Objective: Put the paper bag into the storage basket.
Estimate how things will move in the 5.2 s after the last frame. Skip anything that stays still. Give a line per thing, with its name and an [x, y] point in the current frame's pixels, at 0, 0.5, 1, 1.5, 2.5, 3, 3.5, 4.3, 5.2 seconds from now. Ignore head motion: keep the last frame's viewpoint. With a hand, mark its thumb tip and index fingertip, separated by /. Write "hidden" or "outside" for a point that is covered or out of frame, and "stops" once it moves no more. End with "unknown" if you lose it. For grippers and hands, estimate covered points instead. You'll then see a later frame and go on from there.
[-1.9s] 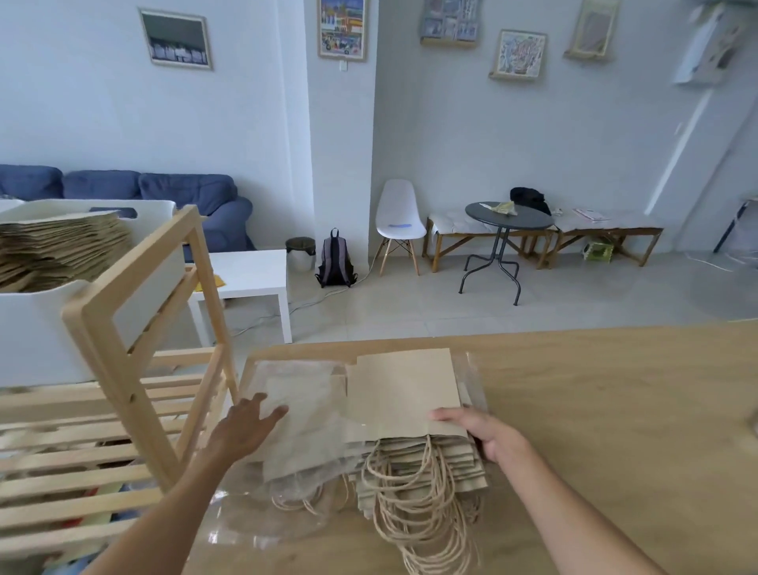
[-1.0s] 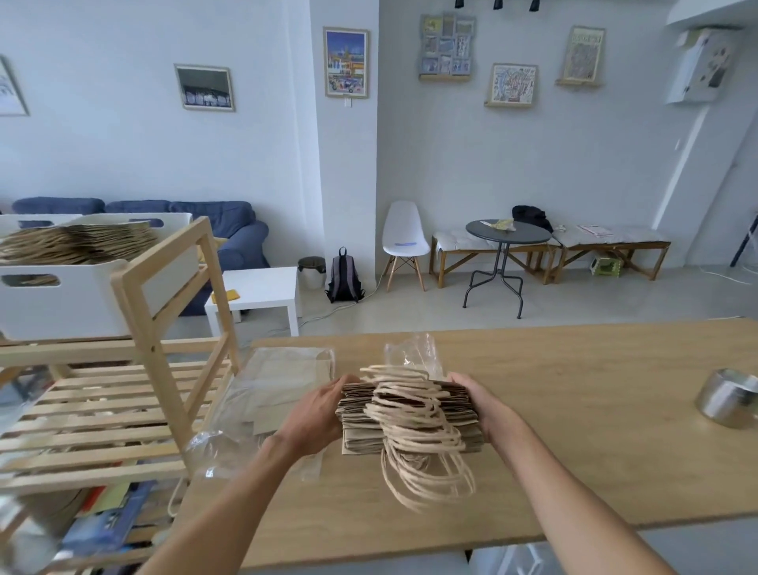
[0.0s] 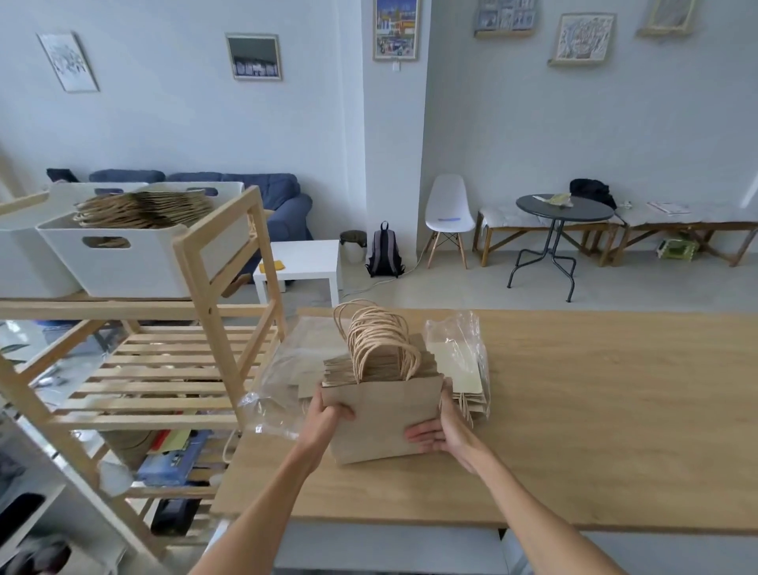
thick stack of brown paper bags: [383, 403] [385, 408] [376, 411] [381, 427] [368, 414] [306, 313] [166, 199] outside [36, 216]
left hand: [351, 421]/[348, 397] [347, 419]/[343, 383] [341, 418]/[322, 360] [347, 430]/[339, 402] [338, 370]/[311, 362] [277, 265]/[263, 258] [116, 149]/[114, 156] outside outside
right hand: [446, 378]/[418, 402] [398, 427]/[428, 374] [392, 427]/[412, 398] [397, 430]/[416, 408] [377, 397]/[397, 375] [337, 295]/[329, 289] [204, 183]/[208, 173] [15, 117]/[22, 112] [96, 217]/[55, 195]

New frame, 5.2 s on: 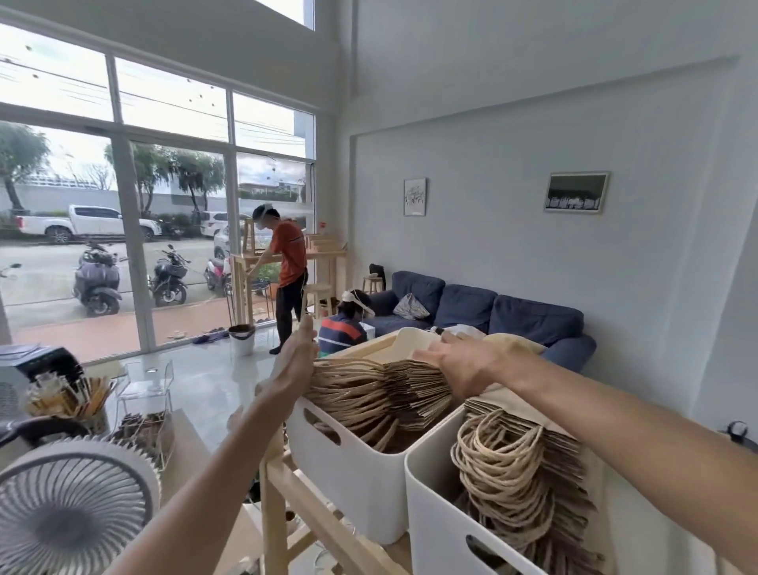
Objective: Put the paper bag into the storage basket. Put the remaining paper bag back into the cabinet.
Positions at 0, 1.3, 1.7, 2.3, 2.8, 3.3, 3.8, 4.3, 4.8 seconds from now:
left hand: [306, 314]/[315, 327] [327, 347]/[330, 368] [370, 343]/[368, 358] [747, 486]/[686, 446] unknown
right hand: [445, 405]/[411, 360] [402, 373]/[430, 369] [462, 345]/[468, 339] outside unknown

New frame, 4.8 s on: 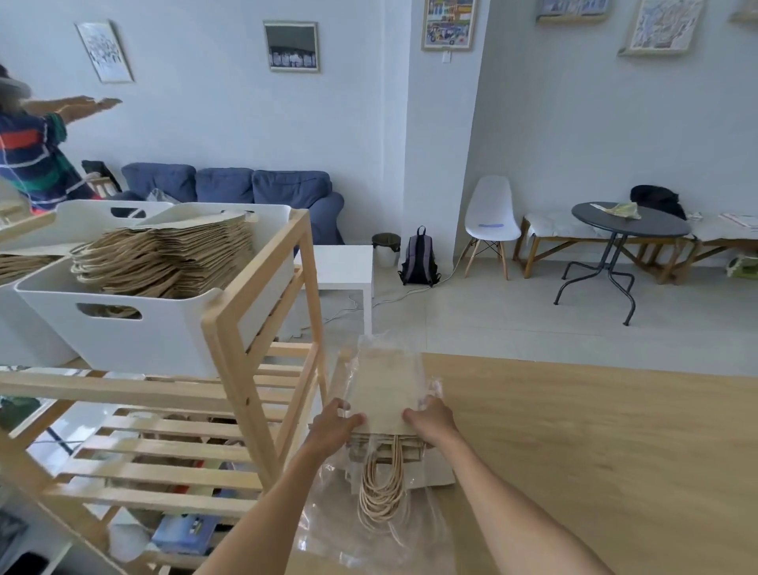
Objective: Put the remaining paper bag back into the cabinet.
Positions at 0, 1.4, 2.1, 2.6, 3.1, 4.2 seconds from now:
small paper bags in plastic wrap: [386, 401] [388, 425] [409, 446] outside outside outside
large plastic sleeve with a few paper bags: [385, 474] [383, 489] [407, 534] outside outside outside
left hand: [366, 415]/[352, 414] [369, 427]/[359, 437] [384, 463]/[360, 447] outside outside outside
right hand: [404, 413]/[411, 410] [404, 422]/[424, 432] [424, 451]/[444, 460] outside outside outside

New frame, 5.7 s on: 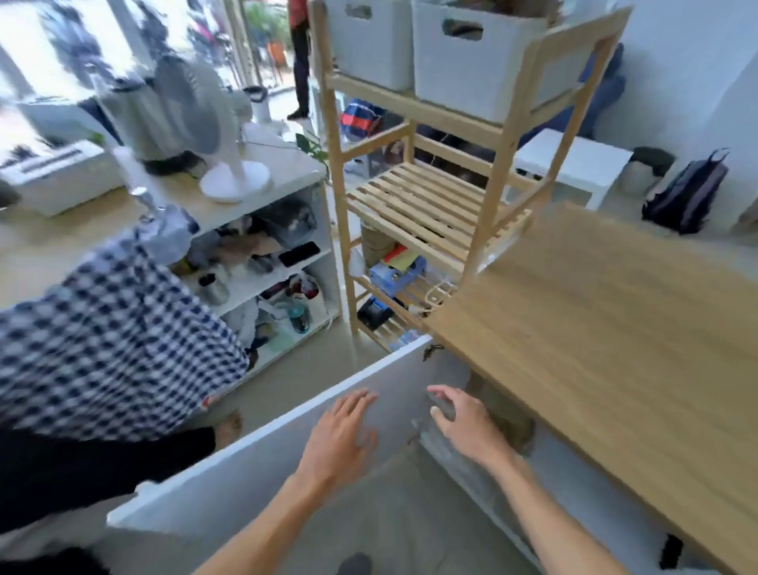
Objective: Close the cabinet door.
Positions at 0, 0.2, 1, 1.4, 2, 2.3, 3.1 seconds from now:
white cabinet door: [284, 468] [284, 468] [294, 527] [335, 570] outside outside [571, 512]
left hand: [376, 428]/[375, 394] [298, 432]/[282, 397] [245, 498]/[246, 519] [321, 444]/[344, 426] [426, 475]/[462, 443] [468, 473]/[493, 437] [508, 465]/[524, 412]
right hand: [433, 409]/[427, 390] [386, 392]/[384, 358] [356, 420]/[361, 387] [346, 511]/[368, 464] outside/[485, 549] outside outside/[624, 529]

